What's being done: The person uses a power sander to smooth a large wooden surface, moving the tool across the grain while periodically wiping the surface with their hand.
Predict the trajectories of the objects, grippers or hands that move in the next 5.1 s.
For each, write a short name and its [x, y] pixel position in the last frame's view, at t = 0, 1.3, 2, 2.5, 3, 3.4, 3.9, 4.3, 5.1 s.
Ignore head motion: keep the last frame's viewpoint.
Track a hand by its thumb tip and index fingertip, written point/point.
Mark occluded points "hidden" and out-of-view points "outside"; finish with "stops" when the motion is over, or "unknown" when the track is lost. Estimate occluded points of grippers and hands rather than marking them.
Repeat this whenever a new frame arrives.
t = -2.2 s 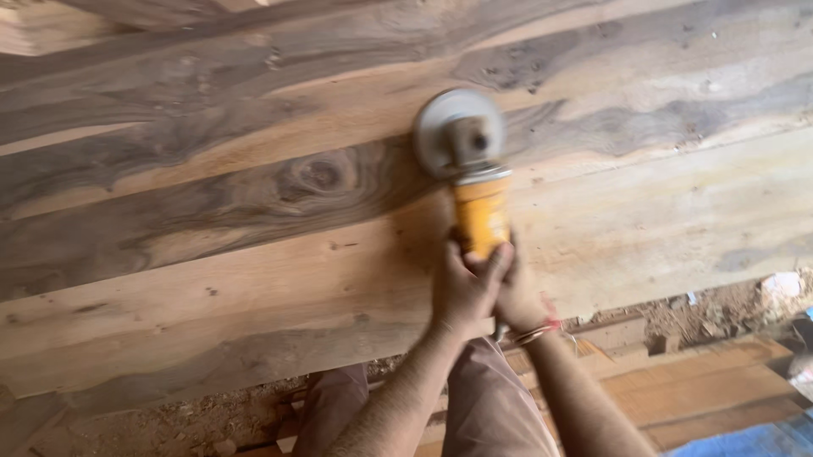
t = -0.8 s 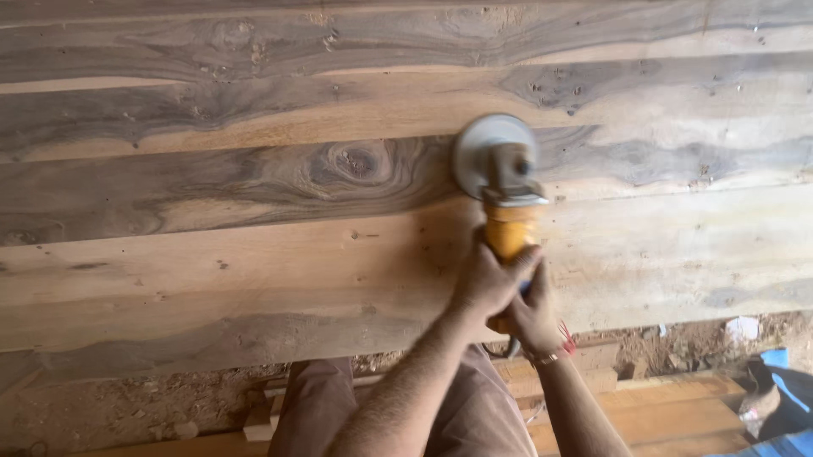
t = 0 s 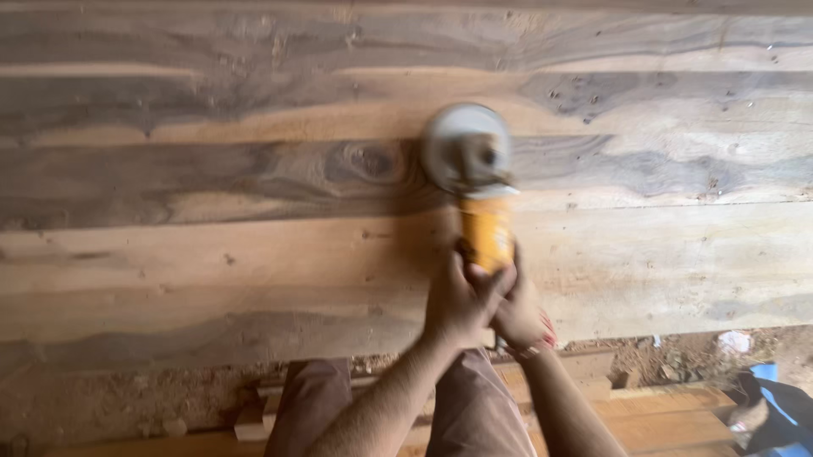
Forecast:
yellow corded disc sander: [480, 197] [421, 207] [393, 215] [605, 228] [528, 199] [367, 194] [359, 211] [516, 229] [678, 214]
left hand: [507, 274]/[476, 250] [453, 245]/[443, 233] [428, 253]/[416, 235] [447, 183]/[401, 107] [518, 280]/[479, 240] [389, 225]/[362, 209] [384, 235]/[384, 223] [549, 253]/[530, 239] [567, 295]/[541, 215]
right hand: [477, 275]/[506, 237] [431, 298]/[461, 261] [414, 293]/[447, 248] [575, 278]/[592, 260] [510, 273]/[532, 245] [370, 275]/[404, 229] [385, 287]/[409, 232] [519, 300]/[544, 262] [658, 267]/[668, 248]

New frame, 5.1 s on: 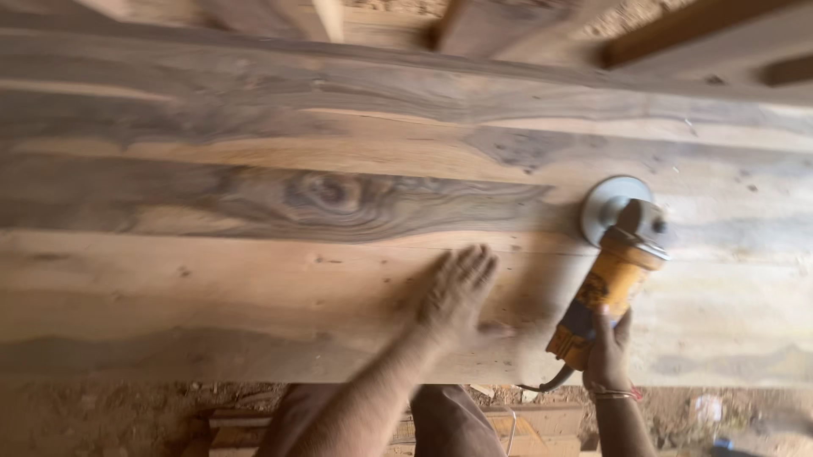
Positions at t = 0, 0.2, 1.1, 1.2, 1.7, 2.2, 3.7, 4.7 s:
yellow corded disc sander: [620, 260] [506, 218] [110, 132] [193, 145] [463, 143] [723, 176] [583, 189] outside
left hand: [512, 326]/[493, 248] [498, 296]/[469, 264] [123, 163]/[139, 151] [201, 178]/[205, 163] [495, 181]/[465, 161] [770, 217]/[699, 186] [622, 223]/[583, 202] [664, 188]/[644, 119]
right hand: [600, 307]/[612, 291] [504, 287]/[528, 256] [162, 214]/[189, 158] [232, 224]/[258, 169] [471, 217]/[500, 172] [697, 240]/[717, 215] [603, 263]/[617, 212] outside

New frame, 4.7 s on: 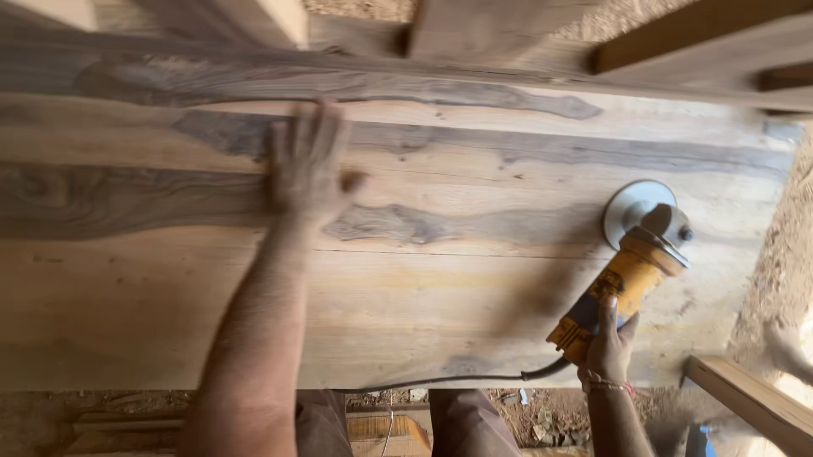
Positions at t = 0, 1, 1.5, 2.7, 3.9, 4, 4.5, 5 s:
yellow corded disc sander: [630, 267] [106, 191] [400, 199] [339, 196] [462, 215] [504, 225] [605, 238] [393, 208]
left hand: [369, 180]/[336, 116] [133, 208]/[145, 196] [423, 228]/[403, 213] [365, 223]/[340, 208] [492, 242]/[470, 227] [537, 253]/[514, 236] [623, 269]/[574, 245] [413, 237]/[386, 218]
right hand: [611, 304]/[625, 297] [146, 256]/[165, 195] [420, 273]/[454, 231] [342, 271]/[379, 226] [465, 291]/[498, 247] [500, 295]/[529, 258] [581, 288]/[588, 271] [382, 283]/[417, 245]

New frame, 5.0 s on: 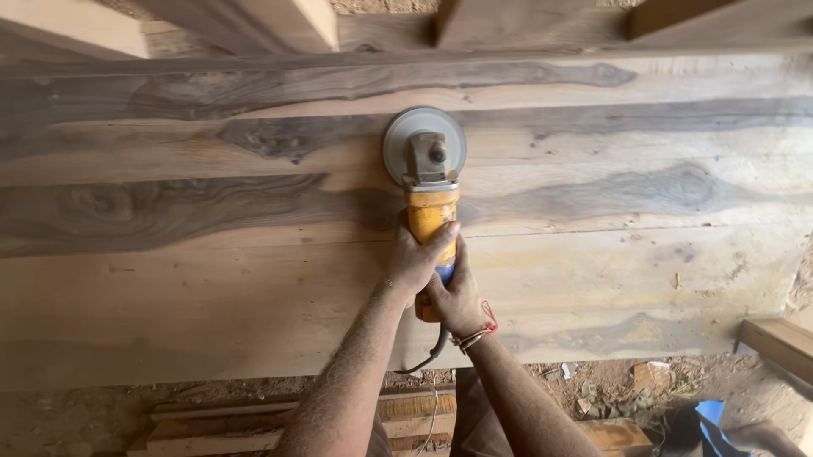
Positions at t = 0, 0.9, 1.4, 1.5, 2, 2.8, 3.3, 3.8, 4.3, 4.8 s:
yellow corded disc sander: [431, 197] [231, 207] [483, 207] [524, 210] [603, 233] [288, 219] [125, 268] [360, 247] [542, 259] [568, 285]
left hand: [454, 226]/[424, 206] [252, 224]/[257, 215] [513, 233]/[490, 215] [556, 239]/[523, 220] [626, 265]/[577, 233] [295, 244]/[290, 229] [140, 284]/[177, 275] [374, 269]/[374, 249] [571, 292]/[540, 267] [588, 316]/[547, 283]
right hand: [424, 271]/[456, 231] [259, 270]/[280, 212] [493, 278]/[521, 235] [526, 281]/[551, 244] [571, 285]/[585, 266] [287, 288]/[324, 248] [167, 329]/[189, 268] [379, 311]/[403, 262] [537, 324]/[559, 293] [539, 335]/[557, 314]

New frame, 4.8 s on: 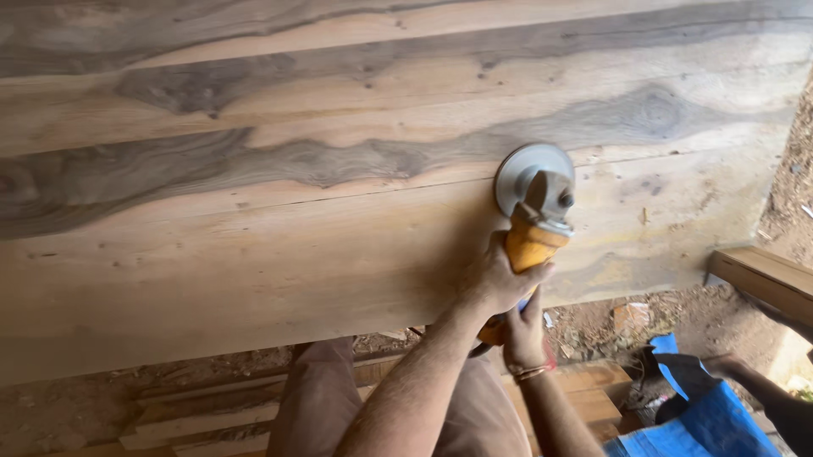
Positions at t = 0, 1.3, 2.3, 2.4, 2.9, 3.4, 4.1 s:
yellow corded disc sander: [533, 235] [26, 305] [570, 244] [551, 249] [326, 268] [96, 311] [138, 336]
left hand: [552, 266]/[511, 234] [51, 317]/[95, 296] [586, 278]/[549, 247] [565, 284]/[531, 254] [325, 305]/[327, 279] [75, 351]/[126, 313] [153, 355]/[173, 325]
right hand: [505, 290]/[525, 267] [77, 362]/[96, 291] [542, 296]/[554, 272] [523, 299]/[538, 275] [332, 331]/[364, 292] [126, 373]/[161, 323] [172, 393]/[194, 331]

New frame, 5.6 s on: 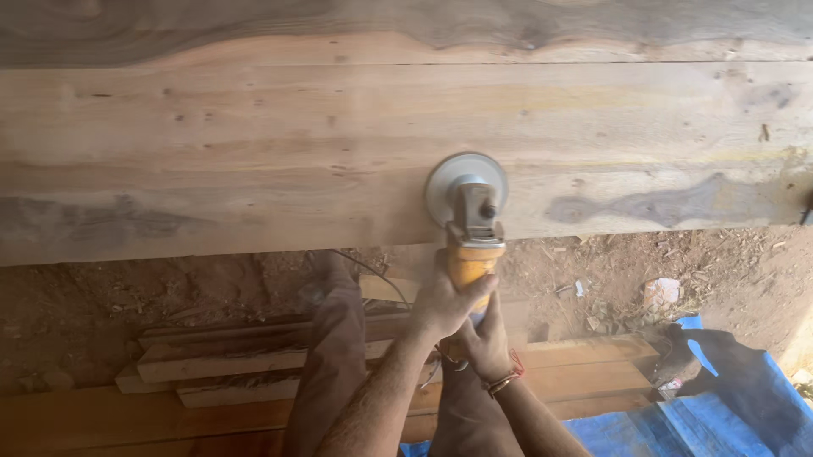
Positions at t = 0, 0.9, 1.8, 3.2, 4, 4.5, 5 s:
yellow corded disc sander: [473, 249] outside [530, 274] [310, 270] [204, 279] [577, 277] [703, 273]
left hand: [498, 282]/[476, 252] outside/[36, 262] [568, 306]/[532, 275] [322, 299]/[312, 274] [228, 308]/[234, 275] [617, 311]/[579, 274] [535, 257]/[514, 195]
right hand: [457, 316]/[489, 281] [21, 331]/[60, 266] [528, 339]/[551, 302] [312, 337]/[337, 302] [230, 351]/[262, 286] [568, 342]/[590, 309] [683, 317]/[682, 311]

